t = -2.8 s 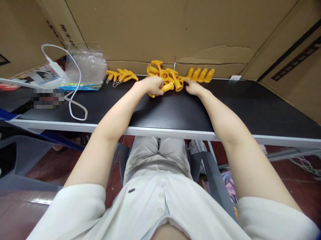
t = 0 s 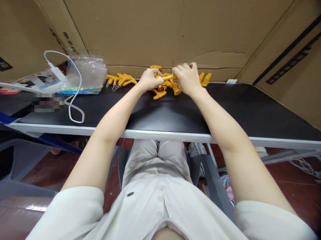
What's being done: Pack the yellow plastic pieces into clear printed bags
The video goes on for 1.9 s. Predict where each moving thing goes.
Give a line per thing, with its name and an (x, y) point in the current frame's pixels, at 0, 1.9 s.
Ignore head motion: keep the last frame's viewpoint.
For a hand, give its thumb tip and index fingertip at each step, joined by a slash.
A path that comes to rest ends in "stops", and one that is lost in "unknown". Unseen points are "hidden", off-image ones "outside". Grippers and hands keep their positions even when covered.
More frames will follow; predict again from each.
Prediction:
yellow T-handle corkscrew: (159, 78) (132, 56)
yellow plastic corkscrew sheath: (173, 77) (178, 81)
left hand: (162, 83)/(162, 79) (147, 64)/(144, 64)

